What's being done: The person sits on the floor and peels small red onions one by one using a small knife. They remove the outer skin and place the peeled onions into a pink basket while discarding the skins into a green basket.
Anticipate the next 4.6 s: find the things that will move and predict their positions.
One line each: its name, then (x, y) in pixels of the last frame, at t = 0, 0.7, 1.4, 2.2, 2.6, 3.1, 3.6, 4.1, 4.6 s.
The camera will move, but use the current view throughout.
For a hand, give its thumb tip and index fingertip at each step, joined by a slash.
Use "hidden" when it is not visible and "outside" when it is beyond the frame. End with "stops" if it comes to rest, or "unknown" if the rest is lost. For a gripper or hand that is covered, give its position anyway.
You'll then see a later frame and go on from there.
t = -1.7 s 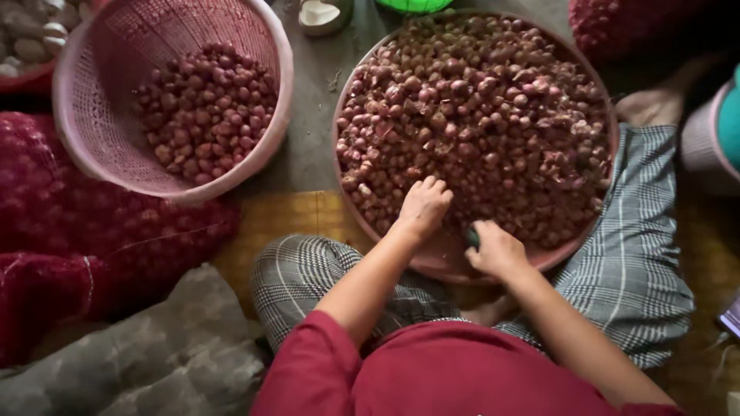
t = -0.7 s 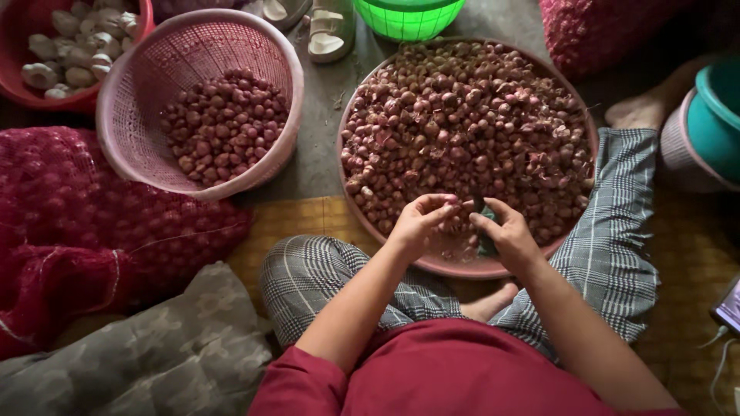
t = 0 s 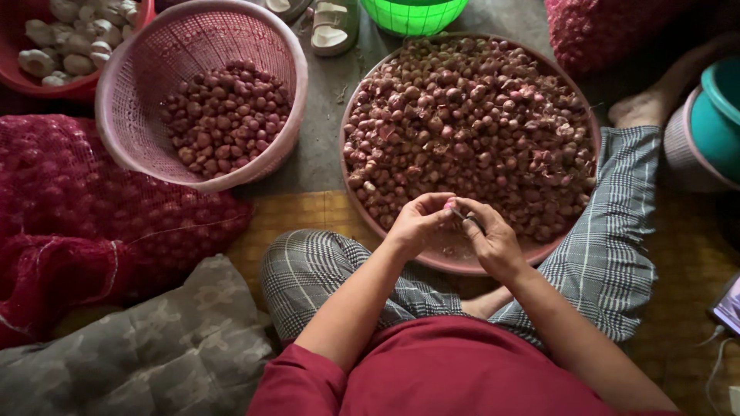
small knife with teal handle: (467, 217) (481, 210) (479, 184) (512, 156) (515, 164) (475, 173) (507, 152) (494, 157) (496, 158)
small red onion: (451, 206) (463, 202) (461, 184) hidden hidden hidden hidden hidden hidden
left hand: (448, 208)/(453, 195) (458, 200)/(466, 194) (465, 191)/(461, 175) (457, 168)/(459, 164) (492, 171)/(484, 164) (441, 139)/(439, 142) (477, 158)/(478, 157) (478, 162)/(475, 156) (478, 155)/(480, 148)
right hand: (466, 222)/(460, 200) (481, 215)/(474, 196) (481, 183)/(477, 177) (497, 158)/(494, 152) (495, 168)/(496, 162) (470, 182)/(475, 168) (489, 155)/(489, 157) (498, 156)/(488, 149) (504, 151)/(489, 142)

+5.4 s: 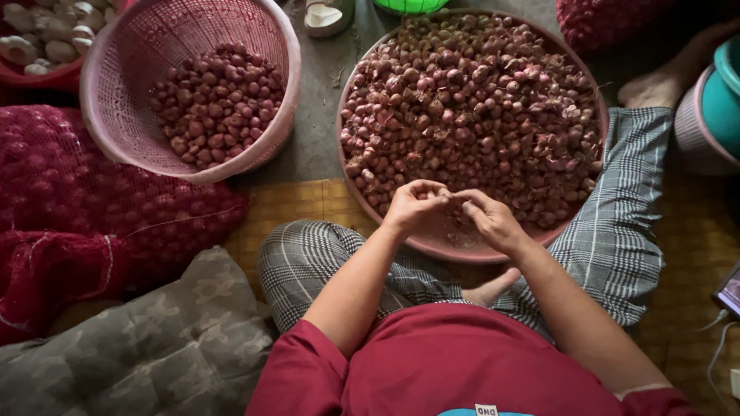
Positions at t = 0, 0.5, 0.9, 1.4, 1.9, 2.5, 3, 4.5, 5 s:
small knife with teal handle: (460, 206) (466, 202) (470, 214) (472, 209) (474, 209) (474, 195) (477, 191) (461, 213) (447, 216)
small red onion: (444, 194) (448, 192) (446, 193) (447, 185) (448, 186) (457, 187) (461, 189) hidden hidden
left hand: (442, 199)/(442, 188) (444, 196)/(448, 187) (444, 194)/(446, 183) (441, 188)/(444, 178) (446, 185)/(451, 173) (451, 189)/(452, 181) (462, 190)/(459, 183) (438, 212)/(439, 207) (438, 214)/(438, 209)
right hand: (463, 205)/(454, 194) (471, 201)/(459, 190) (469, 202)/(456, 192) (471, 198)/(457, 188) (476, 198)/(463, 185) (473, 198)/(467, 178) (476, 191)/(468, 182) (448, 217)/(447, 210) (452, 221)/(446, 209)

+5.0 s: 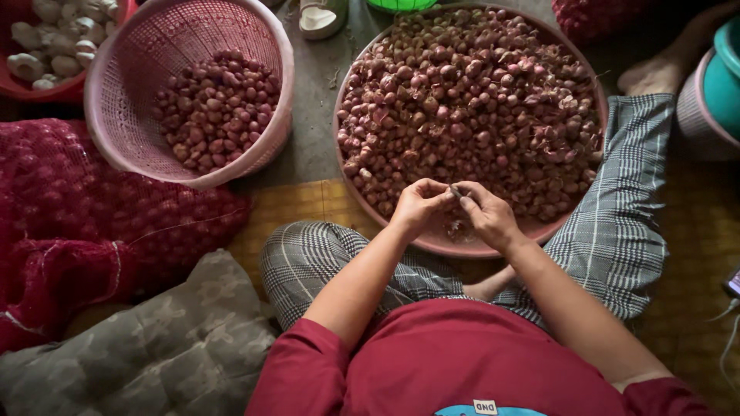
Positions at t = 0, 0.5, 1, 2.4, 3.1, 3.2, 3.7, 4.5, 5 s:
small knife with teal handle: (459, 194) (462, 198) (467, 203) (471, 204) (472, 214) (472, 215) (474, 213) (524, 181) (485, 193)
right hand: (464, 199)/(457, 187) (464, 200)/(457, 194) (469, 200)/(461, 188) (472, 198)/(462, 185) (475, 199)/(464, 185) (471, 199)/(460, 185) (474, 197)/(462, 183) (507, 179)/(504, 165) (472, 197)/(484, 196)

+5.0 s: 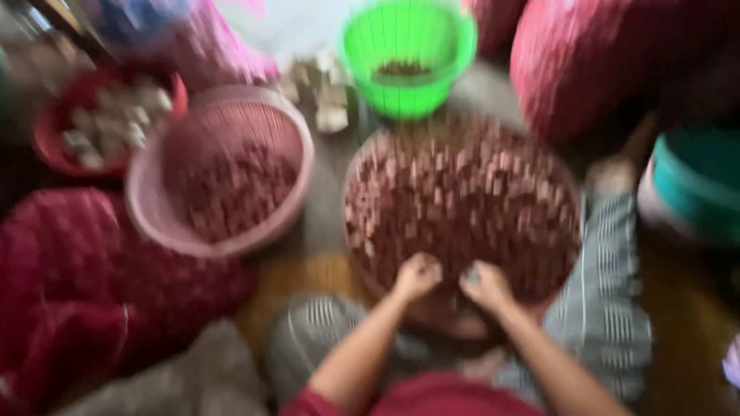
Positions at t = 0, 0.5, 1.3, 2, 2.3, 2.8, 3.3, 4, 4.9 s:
small knife with teal handle: (471, 274) (479, 265) (464, 281) (465, 284) (458, 288) (474, 275) (468, 282) (469, 276) (452, 278)
left hand: (445, 264)/(441, 260) (448, 269)/(449, 279) (447, 279)/(443, 270) (447, 278)/(445, 272) (423, 260)/(420, 263) (450, 281)/(451, 276) (442, 276)/(444, 274) (432, 275)/(435, 271) (437, 277)/(436, 267)
right hand: (458, 277)/(470, 276) (466, 262)/(465, 270) (469, 282)/(459, 268) (470, 278)/(462, 272) (457, 293)/(458, 285) (458, 276)/(460, 279) (451, 283)/(455, 280) (453, 277)/(454, 277) (451, 281)/(448, 268)

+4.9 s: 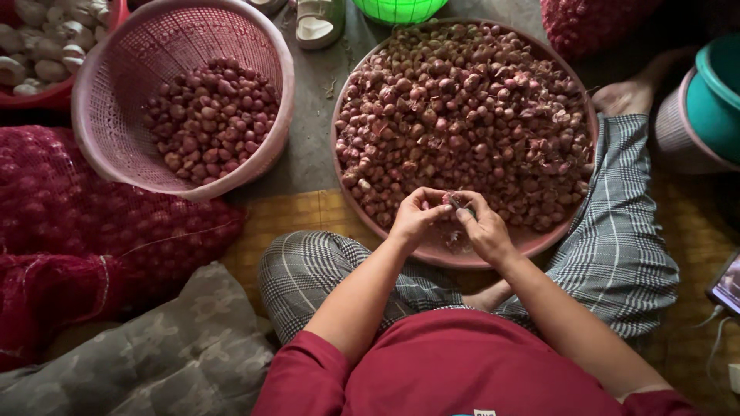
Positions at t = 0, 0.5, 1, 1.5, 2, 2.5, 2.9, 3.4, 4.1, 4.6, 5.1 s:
small knife with teal handle: (462, 207) (464, 208) (477, 211) (467, 210) (461, 210) (474, 221) (458, 208) (478, 207) (468, 199) (475, 194) (455, 196)
small red onion: (449, 201) (451, 205) (449, 200) (445, 202) (445, 202) (446, 200) (446, 202) (422, 210) hidden hidden hidden
left hand: (446, 206)/(444, 195) (452, 210)/(449, 201) (445, 202)/(449, 192) (445, 205)/(442, 195) (446, 207)/(442, 197) (445, 204)/(442, 194) (444, 205)/(440, 196) (434, 196)/(428, 196) (445, 196)/(450, 196) (449, 200)/(451, 199) (447, 192)/(445, 190)
right hand: (461, 210)/(458, 196) (463, 208)/(458, 203) (479, 205)/(471, 191) (470, 209)/(461, 199) (461, 214)/(455, 200) (474, 208)/(462, 197) (464, 213)/(454, 199) (465, 210)/(471, 197) (451, 201)/(452, 200) (454, 198)/(457, 201) (458, 196)/(452, 186)

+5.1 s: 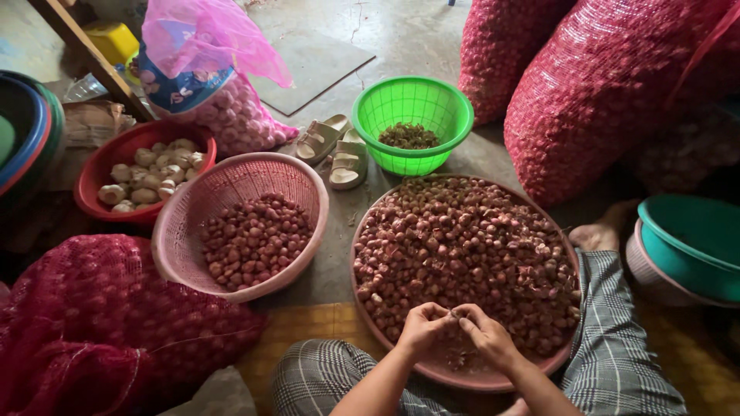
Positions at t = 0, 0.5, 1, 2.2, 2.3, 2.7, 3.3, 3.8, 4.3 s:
small knife with teal handle: (460, 319) (461, 316) (464, 317) (480, 310) (485, 308) (479, 314) (488, 309) (478, 321) (482, 311)

